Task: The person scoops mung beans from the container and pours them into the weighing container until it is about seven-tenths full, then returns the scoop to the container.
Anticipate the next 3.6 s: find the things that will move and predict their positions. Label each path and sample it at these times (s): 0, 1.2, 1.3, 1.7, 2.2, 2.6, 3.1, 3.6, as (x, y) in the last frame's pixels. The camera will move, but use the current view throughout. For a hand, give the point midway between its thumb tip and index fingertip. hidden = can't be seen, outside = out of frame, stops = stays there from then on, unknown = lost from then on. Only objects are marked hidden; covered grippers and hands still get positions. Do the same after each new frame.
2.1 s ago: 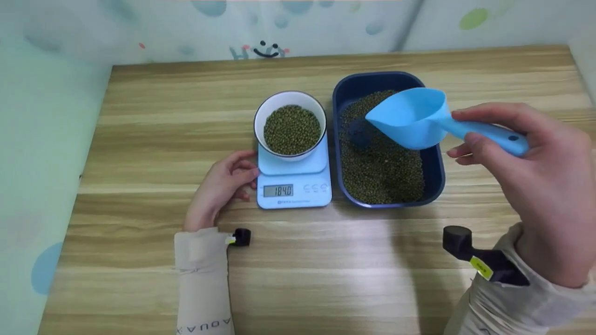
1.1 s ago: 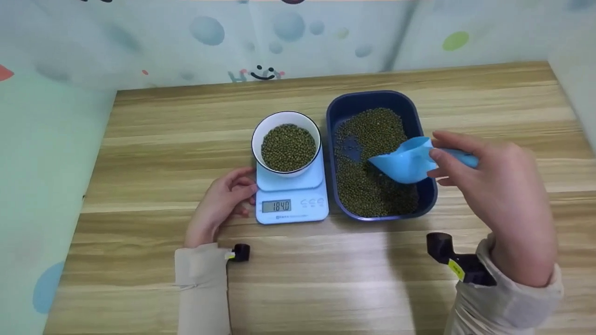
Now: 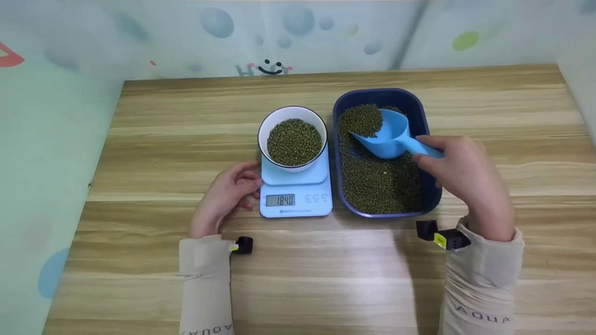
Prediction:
light blue plastic scoop: (392, 136) (377, 135) (376, 134) (383, 133) (390, 129) (395, 125) (392, 120) (369, 112)
right hand: (411, 143) (391, 157) (391, 157) (398, 157) (407, 155) (414, 153) (410, 150) (390, 143)

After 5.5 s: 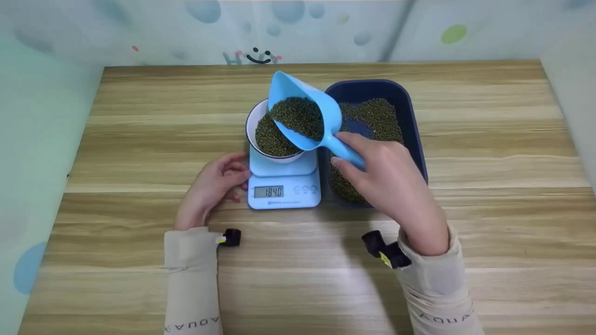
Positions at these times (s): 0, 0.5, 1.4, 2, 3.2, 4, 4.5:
light blue plastic scoop: (312, 118) (311, 119) (307, 122) (307, 121) (304, 114) (300, 110) (301, 105)
right hand: (331, 142) (330, 143) (327, 145) (327, 144) (327, 138) (320, 136) (320, 133)

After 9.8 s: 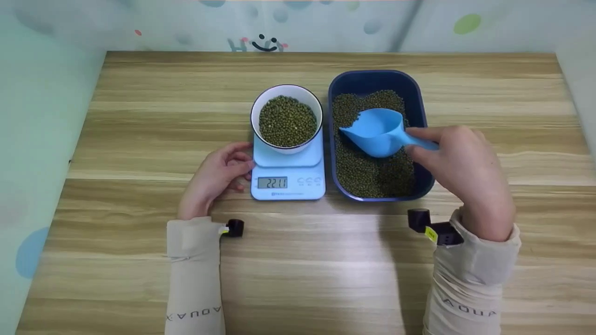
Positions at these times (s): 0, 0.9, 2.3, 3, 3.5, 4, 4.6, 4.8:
light blue plastic scoop: (385, 134) (369, 122) (371, 120) (375, 119) (381, 115) (389, 107) (395, 97) (395, 94)
right hand: (404, 133) (382, 125) (387, 135) (392, 131) (400, 130) (410, 123) (418, 120) (420, 119)

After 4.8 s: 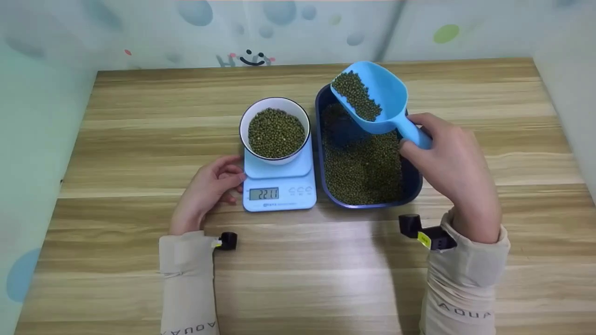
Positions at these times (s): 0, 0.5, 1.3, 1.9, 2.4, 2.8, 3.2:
light blue plastic scoop: (378, 102) (359, 101) (334, 108) (326, 109) (322, 109) (322, 109) (315, 111)
right hand: (403, 126) (390, 126) (357, 128) (348, 130) (344, 131) (342, 132) (336, 135)

